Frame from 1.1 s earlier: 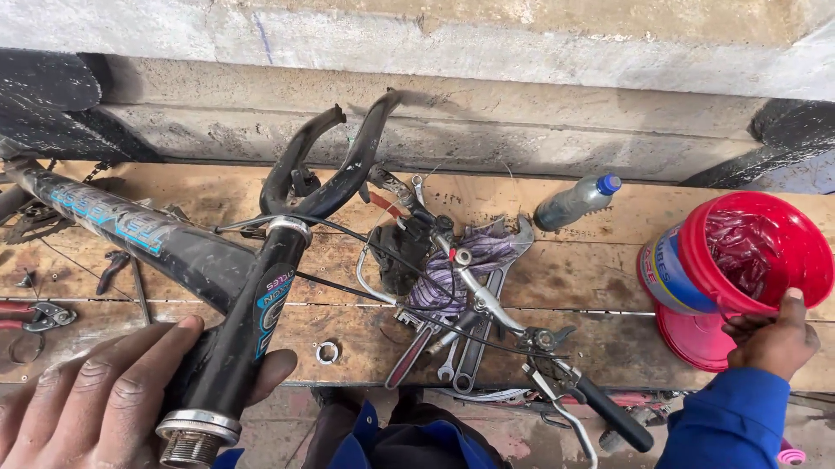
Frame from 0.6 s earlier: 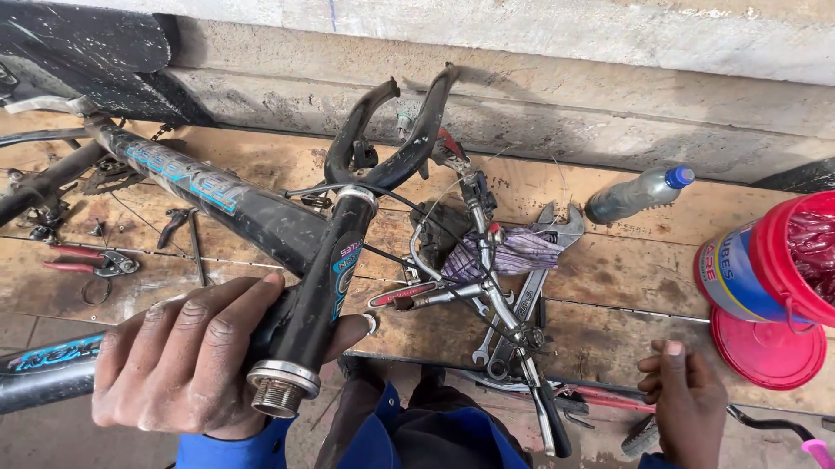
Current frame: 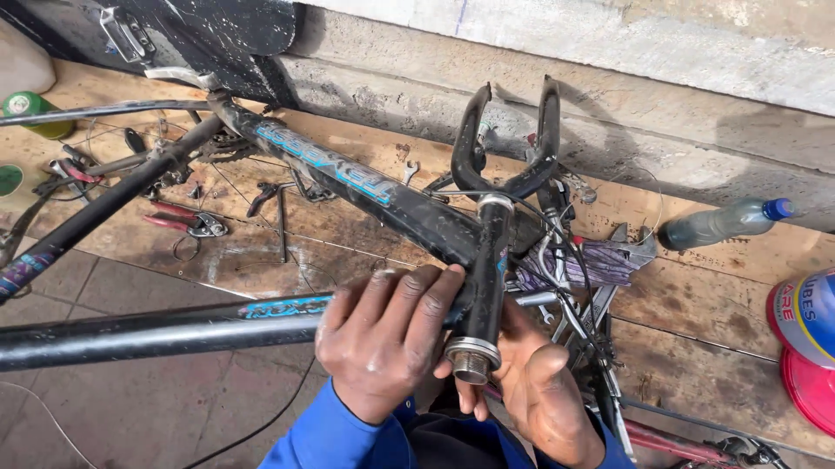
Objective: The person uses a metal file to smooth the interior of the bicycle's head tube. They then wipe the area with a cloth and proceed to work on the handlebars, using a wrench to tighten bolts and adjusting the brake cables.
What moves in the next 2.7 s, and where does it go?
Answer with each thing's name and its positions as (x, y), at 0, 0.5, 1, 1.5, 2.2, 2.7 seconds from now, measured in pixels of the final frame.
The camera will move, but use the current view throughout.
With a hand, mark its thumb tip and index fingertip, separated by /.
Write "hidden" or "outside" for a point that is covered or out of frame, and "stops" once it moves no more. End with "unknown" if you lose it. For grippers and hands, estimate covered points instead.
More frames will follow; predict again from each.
black bicycle frame with fork: (346, 182) (285, 169) (304, 183) (305, 186) (315, 194) (308, 191)
left hand: (462, 352)/(458, 265) (423, 358)/(435, 313) (382, 394)/(373, 348) (377, 384)/(380, 362) (403, 395)/(392, 361) (386, 383)/(391, 362)
right hand: (556, 355)/(458, 290) (507, 344)/(477, 364) (470, 366)/(455, 331) (476, 376)/(468, 359) (553, 367)/(490, 342) (495, 345)/(458, 343)

